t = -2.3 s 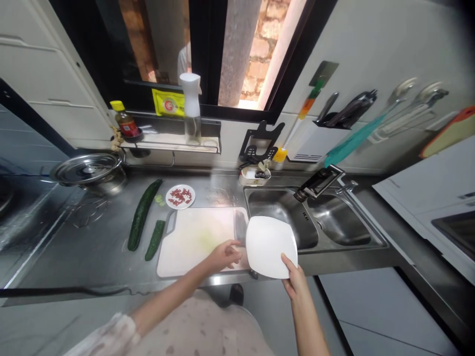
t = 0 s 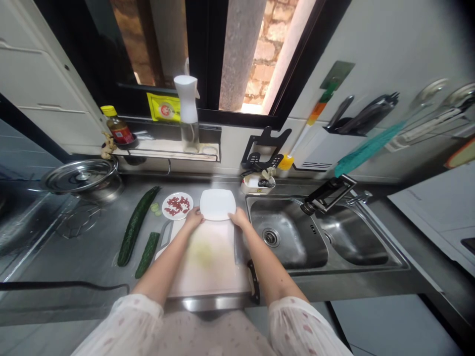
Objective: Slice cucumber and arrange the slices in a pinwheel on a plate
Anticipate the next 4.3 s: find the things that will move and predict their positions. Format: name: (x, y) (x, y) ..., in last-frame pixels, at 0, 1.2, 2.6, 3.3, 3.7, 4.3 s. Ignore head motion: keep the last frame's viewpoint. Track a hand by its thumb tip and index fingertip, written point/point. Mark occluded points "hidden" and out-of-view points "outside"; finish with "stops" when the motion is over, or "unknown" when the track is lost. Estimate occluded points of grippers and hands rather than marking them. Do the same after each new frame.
black-handled cleaver: (242, 252) (242, 252) (243, 252) (243, 255) (233, 251) (208, 255)
short cucumber piece: (148, 254) (148, 254) (147, 247) (184, 261) (188, 259) (189, 260)
left hand: (201, 217)/(204, 210) (201, 216)/(202, 207) (155, 245)/(146, 235) (186, 264)/(190, 249) (192, 260)/(195, 248) (195, 258)/(201, 250)
right hand: (229, 215)/(230, 209) (228, 214)/(232, 210) (246, 260)/(250, 258) (246, 262)/(245, 261) (235, 259)/(235, 262) (215, 267)/(215, 267)

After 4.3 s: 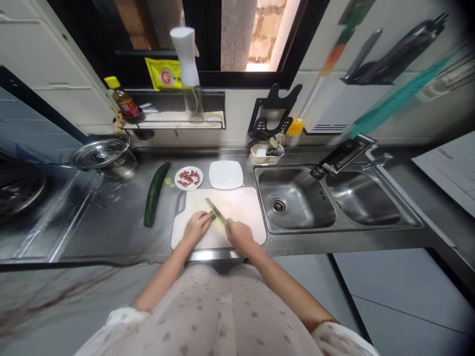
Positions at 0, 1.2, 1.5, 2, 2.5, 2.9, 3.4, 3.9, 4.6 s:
right hand: (228, 226)/(228, 226) (230, 230)/(227, 228) (225, 223)/(222, 223) (230, 231)/(227, 229) (223, 222)/(220, 221) stops

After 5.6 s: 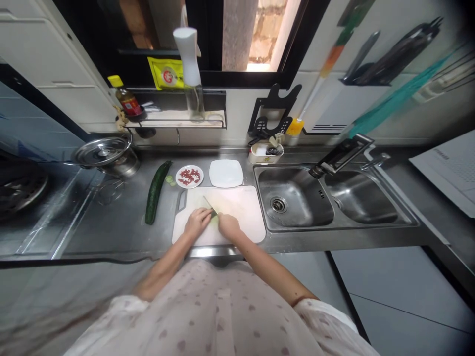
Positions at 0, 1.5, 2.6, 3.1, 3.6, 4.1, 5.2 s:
black-handled cleaver: (217, 214) (223, 221) (223, 220) (228, 226) (231, 230) (231, 222) (236, 219)
short cucumber piece: (206, 219) (205, 217) (206, 221) (205, 221) (206, 220) (205, 219) (196, 221)
left hand: (210, 215)/(214, 211) (210, 215)/(214, 210) (210, 215)/(213, 210) (210, 215)/(214, 211) (210, 215)/(213, 210) (209, 215)/(212, 209) (219, 208)/(219, 208)
right hand: (222, 220)/(219, 218) (230, 229)/(226, 228) (230, 231)/(226, 229) (236, 238)/(232, 236) (239, 240)/(235, 238) (239, 229)/(236, 229) (242, 227)/(242, 216)

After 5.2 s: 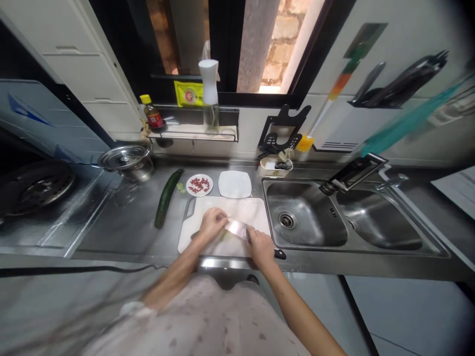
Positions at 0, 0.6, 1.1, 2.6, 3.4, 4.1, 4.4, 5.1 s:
black-handled cleaver: (242, 231) (247, 230) (248, 231) (230, 222) (227, 226) (224, 223) stops
short cucumber piece: (201, 233) (201, 233) (201, 233) (213, 229) stops
thin cucumber slice: (227, 220) (201, 200) stops
left hand: (225, 218)/(225, 218) (203, 204)/(201, 203) (199, 201)/(199, 198) (217, 223)/(219, 221) stops
right hand: (248, 240)/(248, 229) (254, 239)/(253, 231) (255, 240)/(255, 233) (235, 230)/(235, 232) (234, 235)/(233, 236) (230, 230)/(228, 230) (228, 228)/(226, 227) (230, 231)/(227, 231)

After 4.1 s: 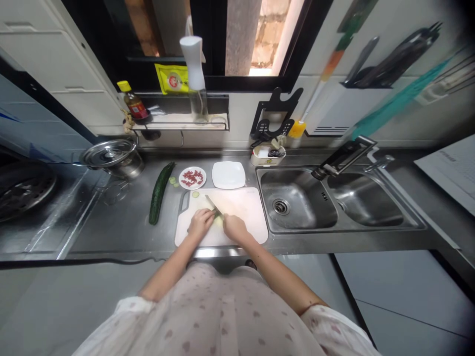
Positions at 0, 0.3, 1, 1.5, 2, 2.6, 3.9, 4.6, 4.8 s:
right hand: (226, 221)/(224, 221) (225, 219)/(222, 218) (226, 222)/(224, 222) (228, 224)/(226, 225) (231, 228)/(228, 229) (229, 227)/(226, 226) (228, 226)/(225, 226) (233, 230)/(231, 231) (230, 225)/(227, 226)

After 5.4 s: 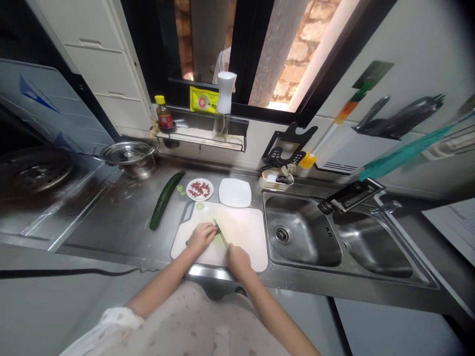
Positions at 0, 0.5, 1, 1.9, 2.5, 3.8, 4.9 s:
black-handled cleaver: (225, 239) (218, 229) (224, 239) (220, 232) (228, 231) (237, 243) (242, 241)
thin cucumber slice: hidden hidden hidden hidden hidden (220, 225) (203, 206)
left hand: (215, 231)/(218, 230) (214, 232)/(218, 230) (214, 232)/(218, 230) (215, 231)/(217, 230) (214, 231)/(216, 227) (219, 224)/(217, 224) (201, 208)/(200, 206)
right hand: (232, 251)/(228, 250) (226, 238)/(222, 238) (232, 250)/(228, 250) (228, 243)/(224, 242) (232, 243)/(232, 239) (242, 254)/(243, 244) (247, 252)/(247, 244)

